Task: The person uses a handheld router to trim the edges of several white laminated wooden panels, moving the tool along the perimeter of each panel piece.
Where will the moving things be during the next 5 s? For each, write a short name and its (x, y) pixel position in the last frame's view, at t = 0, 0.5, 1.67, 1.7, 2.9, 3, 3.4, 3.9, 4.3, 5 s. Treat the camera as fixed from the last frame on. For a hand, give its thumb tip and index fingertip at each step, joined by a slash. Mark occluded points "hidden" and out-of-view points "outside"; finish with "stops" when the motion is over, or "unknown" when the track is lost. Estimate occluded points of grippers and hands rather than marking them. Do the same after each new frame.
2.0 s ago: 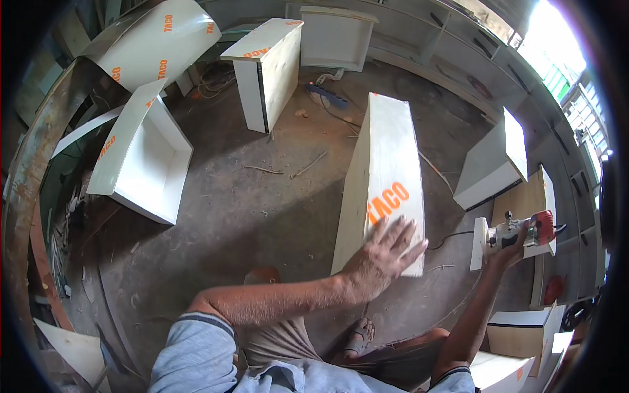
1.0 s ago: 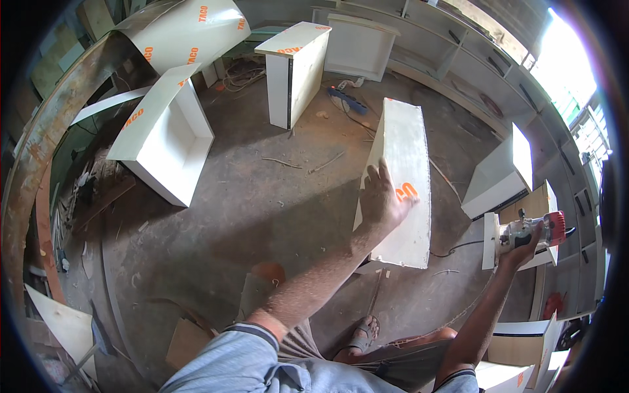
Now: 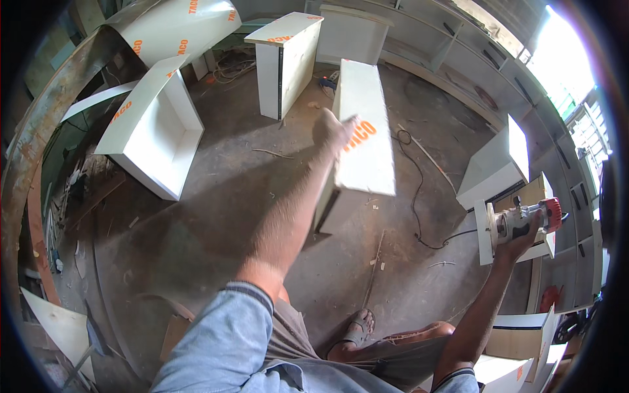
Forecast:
red and silver trim router: (523, 220) (532, 246) (514, 222) (511, 220) (518, 220) (516, 220) (519, 225) (514, 226) (505, 220) (495, 238)
white laminated drawer with narrow front: (358, 140) (347, 92) (342, 103) stops
white laminated drawer with wide front: (152, 131) (152, 131) (142, 131) (140, 132) (240, 210) (243, 213) (263, 209) (272, 212) (268, 189) (295, 198)
left hand: (357, 115)/(334, 119) (349, 66)/(335, 74) (98, 141)/(108, 147) (101, 138)/(111, 143) (339, 180)/(329, 174) (350, 179)/(318, 161) (299, 269)/(282, 246) (284, 231)/(276, 219) (303, 146)/(263, 160) (352, 154)/(313, 153)
right hand: (538, 213)/(529, 204) (548, 243)/(538, 234) (526, 219)/(518, 210) (526, 219)/(517, 210) (533, 215)/(528, 201) (530, 215)/(522, 203) (538, 216)/(527, 207) (536, 215)/(530, 208) (522, 206)/(515, 198) (485, 235)/(491, 225)

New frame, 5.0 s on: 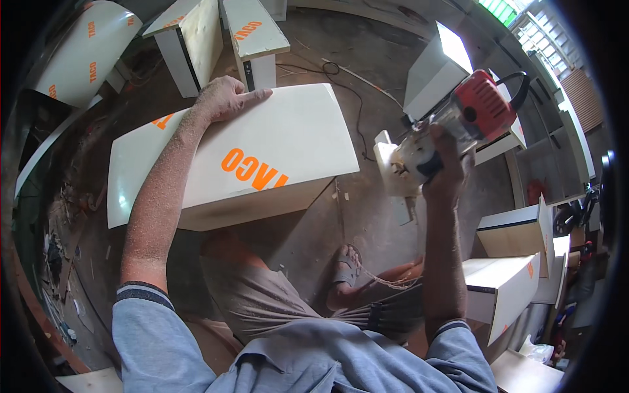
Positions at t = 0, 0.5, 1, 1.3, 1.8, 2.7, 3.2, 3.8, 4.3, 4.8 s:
red and silver trim router: (452, 130) (418, 151) (407, 145) (402, 138) (393, 112) (370, 67) (362, 57) (359, 52) (356, 50) (356, 46)
left hand: (270, 93)/(233, 106) (300, 84)/(271, 102) (304, 79)/(278, 97) (301, 79)/(276, 99) (301, 81)/(277, 94) stops
right hand: (437, 128)/(442, 118) (390, 161)/(403, 144) (393, 151)/(398, 120) (387, 144)/(391, 115) (374, 114)/(386, 97) (353, 62)/(368, 52) (350, 51)/(359, 41) (346, 46)/(356, 38) (341, 43)/(355, 34) (340, 39)/(357, 31)

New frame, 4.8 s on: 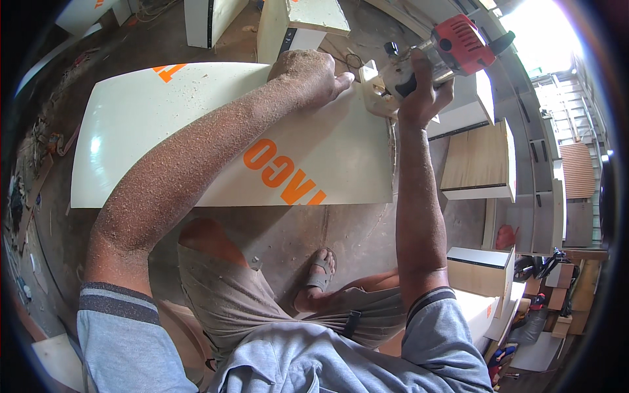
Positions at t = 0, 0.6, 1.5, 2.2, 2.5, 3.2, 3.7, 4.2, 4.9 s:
red and silver trim router: (427, 66) (424, 60) (505, 169) (499, 161) (491, 144) (463, 111) (454, 103) (464, 104) (371, 109)
white laminated drawer with wide front: (235, 137) (233, 136) (235, 133) (219, 146) (221, 180) (213, 203) (213, 187) (187, 157) (151, 109)
left hand: (351, 74)/(316, 79) (350, 73)/(313, 73) (350, 81)/(314, 66) (375, 123)/(343, 97) (367, 171)/(338, 143) (136, 166)/(82, 168) (135, 186)/(140, 196) (97, 132)/(107, 136) (80, 78)/(79, 95)
right hand: (418, 53)/(431, 50) (411, 47)/(423, 45) (513, 158)/(511, 154) (515, 157)/(505, 143) (508, 138)/(499, 124) (476, 99)/(463, 89) (469, 91)/(460, 78) (477, 94)/(466, 85) (360, 117)/(360, 89)

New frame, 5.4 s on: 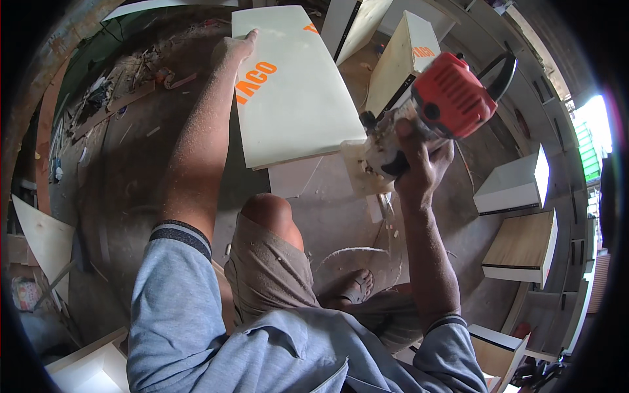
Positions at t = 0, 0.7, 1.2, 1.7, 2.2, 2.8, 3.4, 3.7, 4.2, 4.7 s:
red and silver trim router: (418, 128) (404, 109) (387, 77) (365, 40) (347, 22) (337, 11) (338, 7) (332, 1) outside outside
left hand: (257, 30)/(232, 45) (259, 32)/(247, 43) (256, 32)/(251, 41) (261, 30)/(245, 46) (261, 31)/(253, 45) (262, 32)/(247, 45) (266, 16)/(234, 26) (269, 23)/(237, 26) (268, 18)/(236, 27) (265, 17)/(235, 25)
right hand: (403, 120)/(414, 108) (380, 115)/(404, 98) (369, 68)/(382, 59) (347, 35)/(368, 26) (333, 11)/(349, 4) (323, 3)/outside (320, 4)/outside outside outside outside

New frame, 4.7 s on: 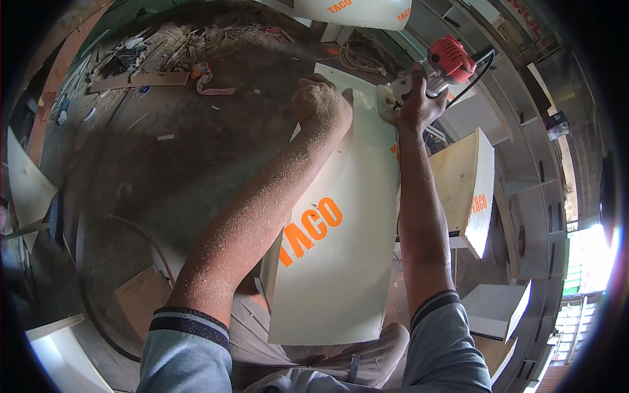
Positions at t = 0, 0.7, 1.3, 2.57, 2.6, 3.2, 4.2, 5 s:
red and silver trim router: (429, 81) (426, 72) (419, 67) (517, 352) (517, 351) (477, 323) (459, 321) (462, 316)
white laminated drawer with wide front: (338, 211) (339, 212) (334, 210) (319, 205) (318, 203) (323, 218) (322, 224) (316, 219)
left hand: (348, 88)/(307, 79) (349, 90)/(308, 81) (347, 90)/(307, 82) (418, 175)/(398, 159) (416, 174)/(396, 161) (424, 202)/(402, 190) (432, 214)/(409, 201) (428, 202)/(413, 200)
right hand: (416, 66)/(430, 72) (413, 57)/(427, 66) (409, 50)/(422, 62) (526, 361)/(530, 344) (526, 359)/(530, 343) (473, 325)/(478, 311) (451, 319)/(459, 306) (452, 313)/(461, 295)

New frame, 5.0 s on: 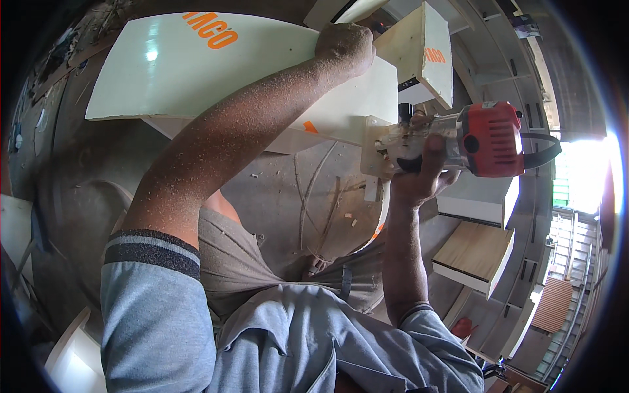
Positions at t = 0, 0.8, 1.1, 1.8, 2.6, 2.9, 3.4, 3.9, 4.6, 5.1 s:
red and silver trim router: (442, 143) (444, 108) (444, 79) (440, 50) (437, 45) (437, 44) (446, 59) (488, 190) (475, 200) (469, 190)
white laminated drawer with wide front: (248, 79) (244, 78) (244, 75) (239, 77) (238, 80) (236, 81) (240, 95) (245, 77) (240, 71) (263, 78)
left hand: (368, 42)/(351, 46) (370, 45)/(353, 51) (374, 43)/(364, 46) (375, 37)/(365, 41) (377, 38)/(363, 48) (370, 41)/(360, 50) (378, 43)/(357, 59) (348, 25)/(324, 18) (250, 59)/(246, 50) (235, 35)/(247, 38)
right hand: (426, 134)/(433, 121) (437, 97)/(452, 91) (433, 67)/(448, 69) (427, 35)/(444, 38) (425, 30)/(443, 34) (421, 30)/(441, 35) (433, 42)/(457, 47) (488, 185)/(490, 175) (482, 198)/(479, 187) (466, 191)/(463, 175)

